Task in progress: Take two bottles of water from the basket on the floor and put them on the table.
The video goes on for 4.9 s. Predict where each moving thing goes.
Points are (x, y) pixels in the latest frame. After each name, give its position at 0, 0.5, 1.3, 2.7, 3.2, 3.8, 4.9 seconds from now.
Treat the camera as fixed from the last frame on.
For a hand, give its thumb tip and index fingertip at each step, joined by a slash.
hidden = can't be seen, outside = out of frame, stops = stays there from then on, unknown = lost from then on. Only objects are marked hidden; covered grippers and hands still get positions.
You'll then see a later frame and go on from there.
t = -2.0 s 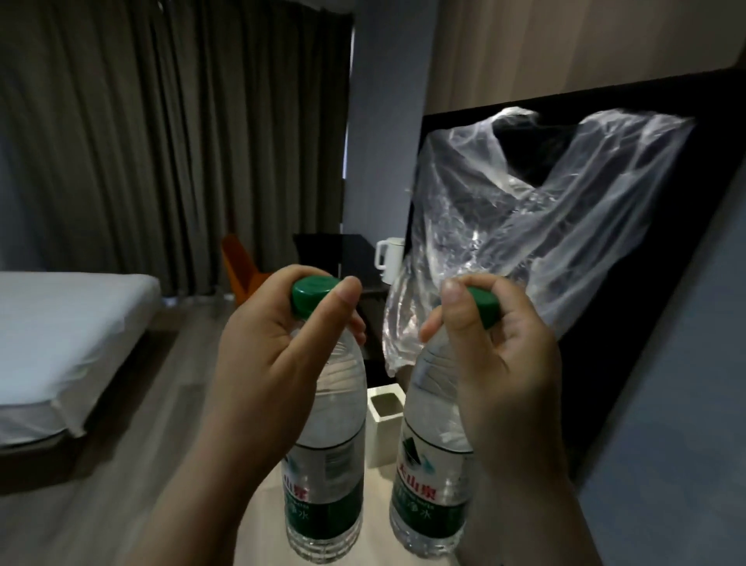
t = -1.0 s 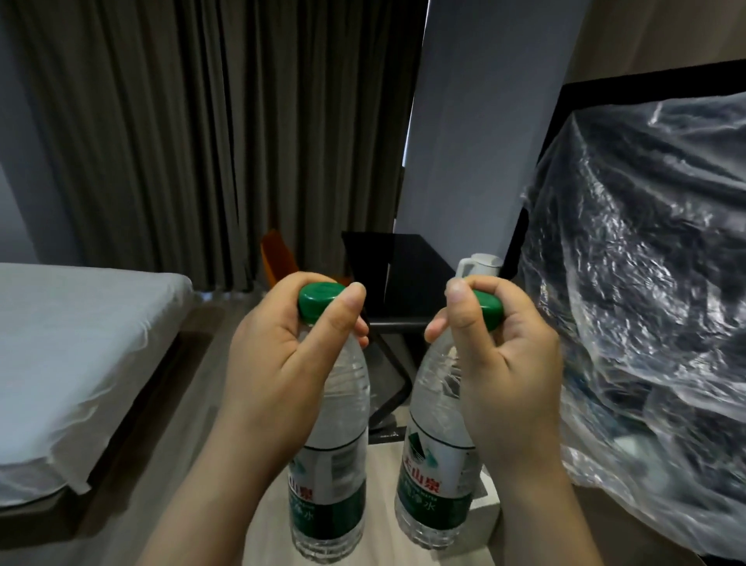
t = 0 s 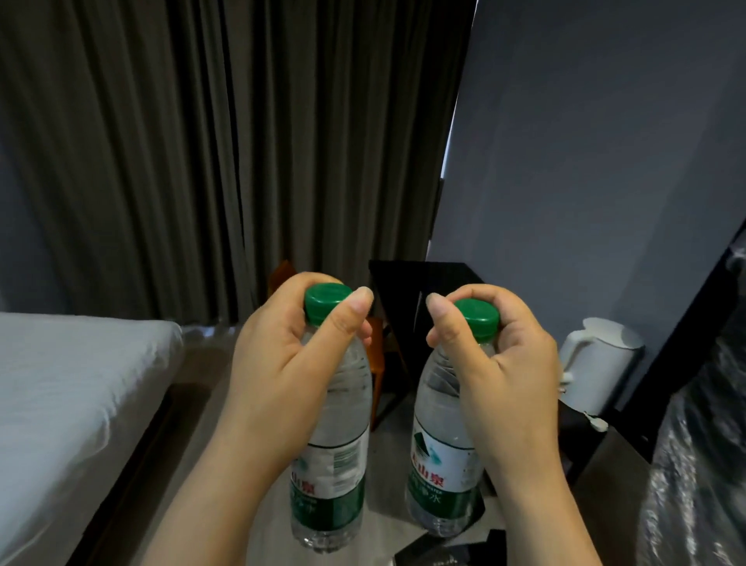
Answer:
green-capped water bottle: (331, 427) (312, 309) (354, 238) (454, 258) (469, 278) (484, 293) (503, 302)
green-capped water bottle: (446, 426) (379, 318) (391, 252) (473, 277) (480, 294) (501, 310) (526, 321)
left hand: (359, 289)/(364, 319) (328, 225)/(331, 243) (367, 187)/(368, 199) (466, 231)/(464, 232) (483, 257)/(482, 255) (497, 274)/(499, 271) (514, 285)/(516, 281)
right hand: (438, 297)/(440, 307) (368, 228)/(370, 236) (387, 193)/(388, 198) (471, 238)/(477, 240) (485, 258)/(490, 261) (509, 280)/(510, 277) (535, 292)/(536, 289)

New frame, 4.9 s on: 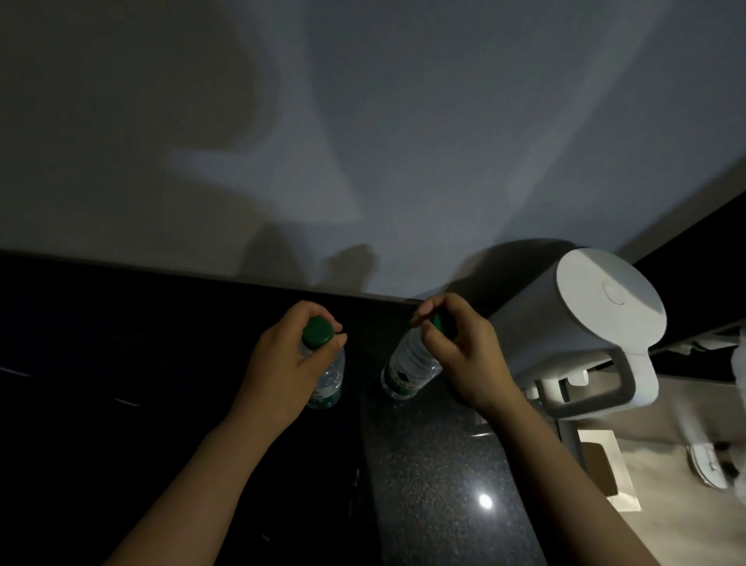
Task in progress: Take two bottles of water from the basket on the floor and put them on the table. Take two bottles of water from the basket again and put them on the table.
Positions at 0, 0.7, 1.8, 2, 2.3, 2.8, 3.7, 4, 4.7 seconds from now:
green-capped water bottle: (325, 371) (324, 385) (321, 388) (321, 388) (321, 388) (321, 388) hidden hidden hidden
green-capped water bottle: (411, 359) (402, 389) (409, 388) (409, 388) (409, 388) (409, 388) hidden hidden hidden
left hand: (340, 340)/(335, 329) (339, 358)/(334, 348) (318, 391)/(308, 344) (304, 447)/(298, 416) (362, 513)/(365, 460) outside outside outside outside
right hand: (424, 324)/(417, 315) (410, 365)/(403, 353) (444, 447)/(455, 405) (450, 482)/(456, 442) (488, 559)/(496, 507) outside unknown

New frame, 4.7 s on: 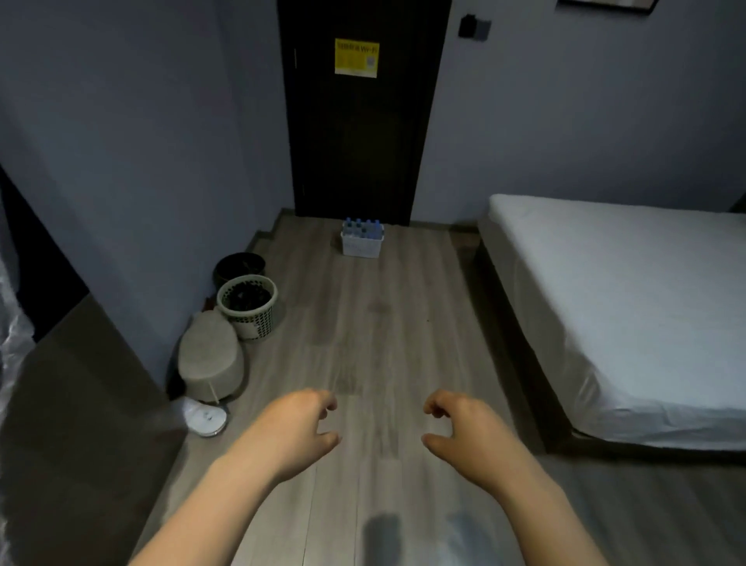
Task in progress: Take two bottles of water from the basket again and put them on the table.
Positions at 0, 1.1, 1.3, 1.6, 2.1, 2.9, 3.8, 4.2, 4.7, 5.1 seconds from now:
left hand: (342, 423)/(340, 395) (332, 196)/(332, 194) (341, 179)/(340, 177) (350, 161)/(347, 160) (344, 143)/(343, 143) (354, 135)/(352, 136) (353, 174)/(351, 175) (352, 205)/(351, 205) (353, 226)/(351, 224) (352, 228)/(353, 225)
right hand: (423, 433)/(419, 403) (369, 202)/(371, 196) (374, 185)/(374, 180) (379, 167)/(379, 163) (368, 151)/(369, 149) (375, 142)/(375, 142) (369, 179)/(370, 180) (363, 206)/(364, 205) (359, 225)/(360, 223) (357, 229)/(358, 226)

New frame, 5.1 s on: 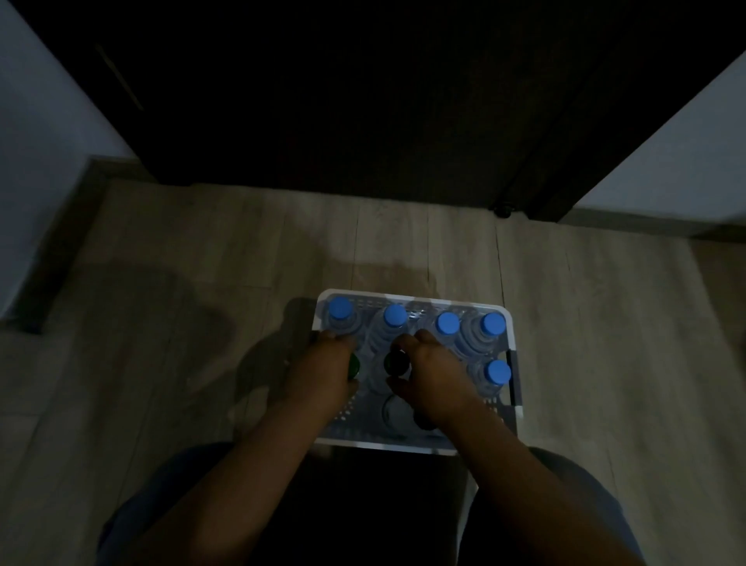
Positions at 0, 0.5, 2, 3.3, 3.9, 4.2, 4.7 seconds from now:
left hand: (360, 375)/(361, 339) (354, 377)/(354, 354) unknown

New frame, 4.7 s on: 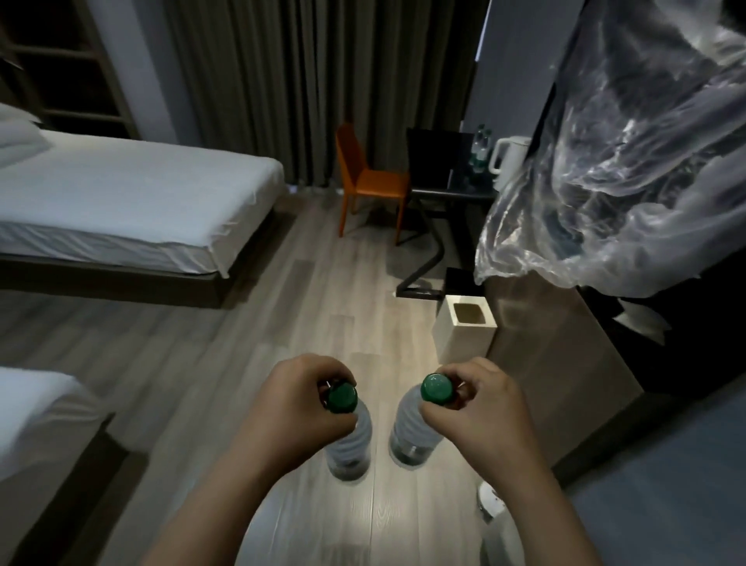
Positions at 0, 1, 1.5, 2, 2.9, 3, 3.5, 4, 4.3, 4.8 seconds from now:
green-capped water bottle: (347, 435) (318, 218) (340, 172) (337, 136) (371, 112) (373, 113) (388, 102) (415, 101) (426, 103) (445, 108)
green-capped water bottle: (417, 425) (355, 225) (365, 172) (352, 138) (387, 118) (389, 119) (400, 108) (426, 107) (436, 107) (449, 111)
left hand: (353, 418)/(358, 391) (324, 207)/(324, 200) (342, 165)/(342, 160) (340, 134)/(339, 128) (373, 109)/(374, 104) (377, 109)/(378, 104) (391, 102)/(393, 96) (417, 100)/(419, 98) (429, 103)/(431, 98) (447, 108)/(450, 105)
right hand: (424, 408)/(428, 388) (354, 212)/(356, 207) (365, 165)/(367, 160) (358, 138)/(359, 132) (388, 115)/(391, 110) (390, 114)/(393, 111) (404, 107)/(407, 103) (428, 106)/(431, 105) (439, 105)/(442, 104) (452, 111)/(454, 110)

